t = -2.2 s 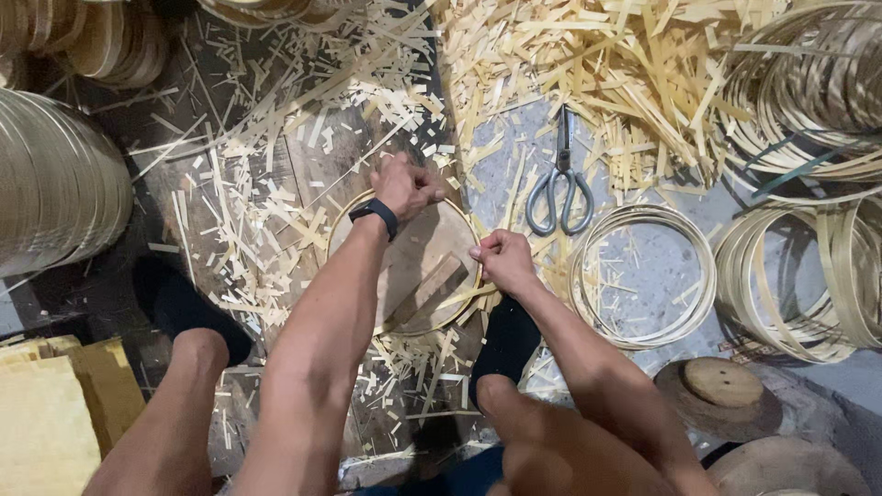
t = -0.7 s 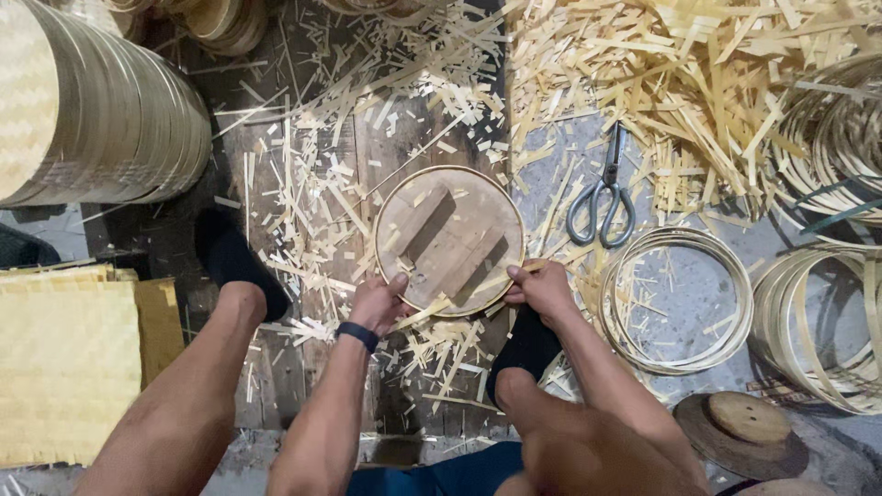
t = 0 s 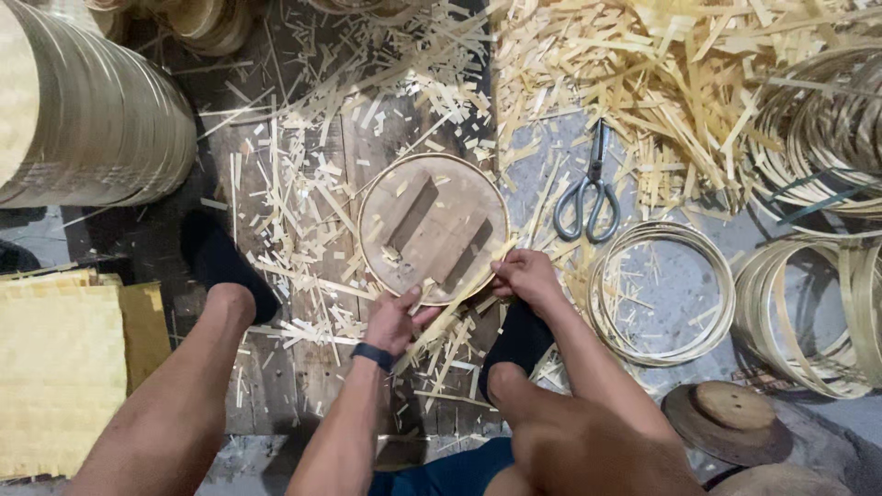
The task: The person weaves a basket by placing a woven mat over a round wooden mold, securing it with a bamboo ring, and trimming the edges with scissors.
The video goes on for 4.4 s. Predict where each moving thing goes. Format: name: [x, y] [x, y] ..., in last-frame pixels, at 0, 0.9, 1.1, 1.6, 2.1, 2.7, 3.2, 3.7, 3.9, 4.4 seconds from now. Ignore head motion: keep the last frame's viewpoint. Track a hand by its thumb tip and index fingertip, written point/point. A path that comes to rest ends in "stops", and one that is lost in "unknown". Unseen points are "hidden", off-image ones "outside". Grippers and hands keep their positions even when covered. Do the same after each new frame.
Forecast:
round wooden mold: [433, 229] [475, 236] [476, 233] [486, 227] [490, 250] hidden hidden [445, 222] stops
round woven bamboo basket: [433, 230] [461, 220] [463, 218] [470, 208] [360, 204] [431, 224] [442, 220] [340, 128] outside outside
left hand: [415, 285]/[406, 277] [467, 201]/[466, 185] [462, 204]/[459, 188] [415, 237]/[418, 208] [249, 151]/[275, 177] [359, 163]/[368, 178] [499, 287]/[503, 254] [287, 229]/[287, 211] [31, 163]/[38, 137] outside
right hand: [495, 256]/[501, 259] [426, 279]/[427, 261] [425, 278]/[428, 262] [470, 245]/[460, 229] [517, 267]/[501, 245] [539, 272]/[532, 269] [527, 282]/[527, 283] [526, 272]/[529, 270] [528, 267]/[530, 265] [524, 256]/[527, 255]

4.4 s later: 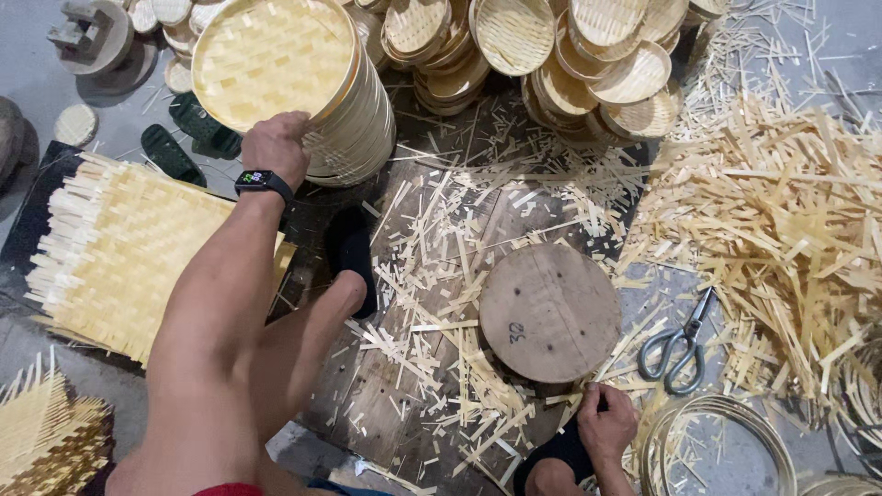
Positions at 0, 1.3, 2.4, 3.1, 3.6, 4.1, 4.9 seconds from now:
round woven bamboo basket: [274, 58] [322, 111] stops
square woven bamboo mat: [142, 259] [132, 243] [538, 337] [531, 327] [535, 322] [555, 329] [565, 346]
thin bamboo ring: hidden hidden hidden hidden hidden outside [675, 479]
left hand: [298, 141]/[309, 115] [135, 292]/[148, 281] [475, 323]/[470, 317] [514, 360]/[521, 340] [503, 400]/[544, 359] [558, 384]/[570, 333] [608, 354]/[606, 382]
right hand: [593, 386]/[595, 386] [596, 385]/[601, 386] [604, 387]/[608, 384] [591, 375]/[597, 374] [643, 416]/[654, 416] outside [624, 397]/[693, 381]

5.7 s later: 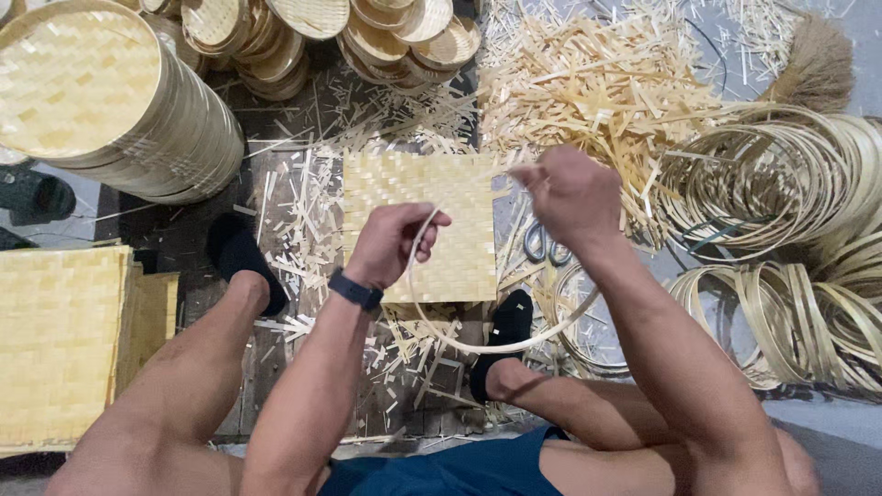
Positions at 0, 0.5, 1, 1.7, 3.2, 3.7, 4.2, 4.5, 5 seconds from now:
thin bamboo ring: [507, 259] [477, 186] [483, 220] [464, 230] [426, 236] [428, 238] [423, 245] stops
left hand: [426, 196]/[440, 219] [384, 170]/[390, 196] [382, 172]/[385, 205] [368, 175]/[376, 200] [364, 234]/[358, 227] [364, 234]/[356, 230] [362, 239]/[356, 236] [417, 186]/[418, 172] [430, 177]/[426, 181]
right hand: [508, 166]/[548, 182] [575, 145]/[548, 160] [586, 153]/[583, 189] [570, 170]/[550, 200] [486, 227]/[493, 219] [488, 230]/[496, 224] [484, 232]/[491, 228] [395, 291]/[401, 247] [399, 304]/[399, 263]

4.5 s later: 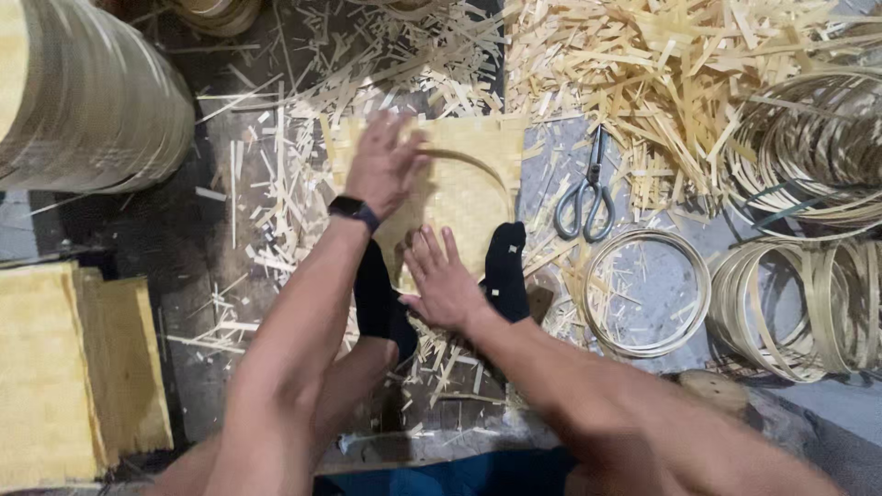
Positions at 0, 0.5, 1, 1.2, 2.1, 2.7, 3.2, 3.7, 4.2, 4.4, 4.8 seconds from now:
round wooden mold: hidden hidden hidden hidden hidden hidden hidden [449, 210] [452, 218] [456, 206] [460, 225]
square woven bamboo mat: [431, 207] [437, 218] [432, 222] [431, 227] [429, 228] [441, 213] [429, 233] [450, 210] [453, 218] [461, 206] [461, 222]
thin bamboo ring: [437, 227] [438, 227] [433, 228] [431, 232] [429, 232] [441, 216] [429, 236] [449, 213] hidden hidden hidden
left hand: [422, 160]/[423, 140] [438, 145]/[433, 146] [435, 142]/[428, 152] [437, 140]/[426, 161] [376, 167]/[369, 188] [343, 237]/[335, 235] [349, 217]/[346, 214] [338, 198]/[370, 194] [433, 236]/[392, 200] [426, 238]/[397, 192] [433, 230]/[418, 180]
right hand: [400, 297]/[405, 244] [406, 301]/[404, 256] [458, 152]/[473, 159] [459, 145]/[466, 175] [461, 152]/[467, 136] [717, 269]/[727, 261] [504, 244]/[512, 231] [557, 204]/[528, 208] [474, 215]/[463, 171] [486, 217]/[481, 177] [512, 224]/[515, 196]

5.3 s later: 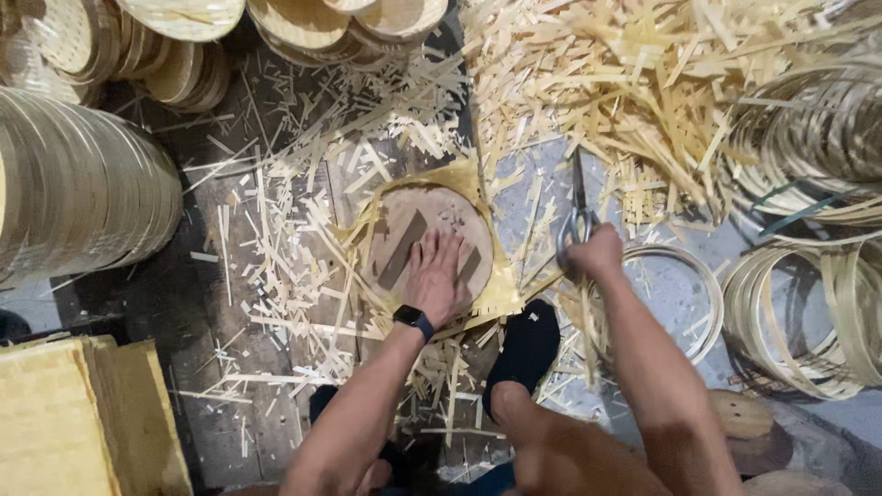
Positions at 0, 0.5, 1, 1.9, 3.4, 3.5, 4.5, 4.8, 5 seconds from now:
round wooden mold: [431, 245] [430, 248] [428, 247] [426, 244] [423, 258] stops
square woven bamboo mat: [431, 245] [430, 248] [428, 247] [426, 245] [419, 258] stops
large metal scissors: [579, 216] [518, 249] [504, 220] [523, 240] [514, 220] [506, 220] [504, 214] [526, 216] [483, 198]
left hand: [460, 279]/[454, 233] [459, 276]/[455, 238] [456, 277]/[455, 241] [451, 284]/[460, 239] [451, 253]/[408, 248] [449, 229]/[390, 237] [474, 263]/[420, 230] [471, 282]/[434, 228] [469, 285]/[433, 229]
right hand: [570, 249]/[585, 237] [522, 266]/[548, 252] [522, 234]/[543, 223] [532, 262]/[536, 251] [529, 237]/[551, 223] [518, 239]/[546, 228] [514, 227]/[537, 217] [532, 234]/[556, 222] [516, 221]/[530, 206]

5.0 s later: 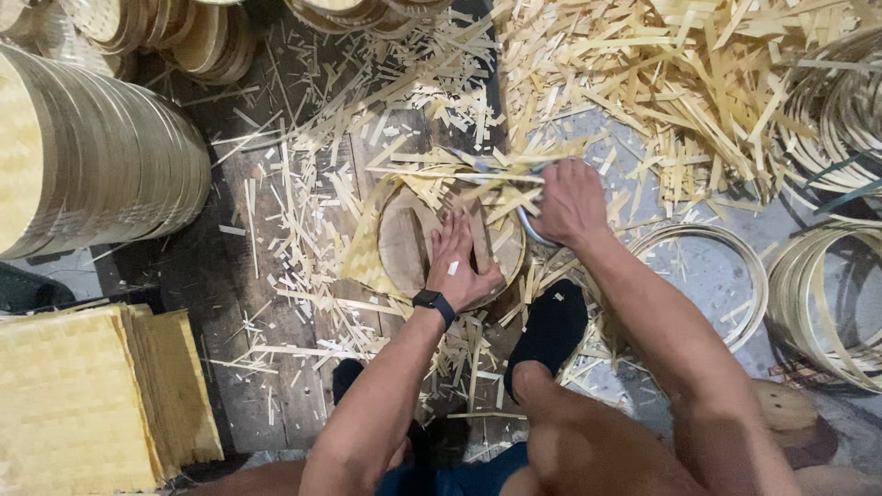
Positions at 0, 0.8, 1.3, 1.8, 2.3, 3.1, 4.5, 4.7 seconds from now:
large metal scissors: [513, 180] [545, 203] [533, 193] [522, 198] [538, 208] [560, 220] [533, 200] [577, 190]
left hand: [495, 271]/[460, 213] [474, 281]/[481, 231] [463, 290]/[489, 249] [462, 286]/[489, 261] [471, 199]/[405, 222] [504, 241]/[443, 205] [495, 295]/[489, 227] [499, 287]/[489, 228]
right hand: [546, 205]/[562, 189] [563, 212]/[583, 203] [550, 211]/[571, 199] [552, 207]/[563, 191] [560, 220]/[578, 202] [570, 223]/[582, 218] [553, 217]/[572, 204] [584, 211]/[600, 208]

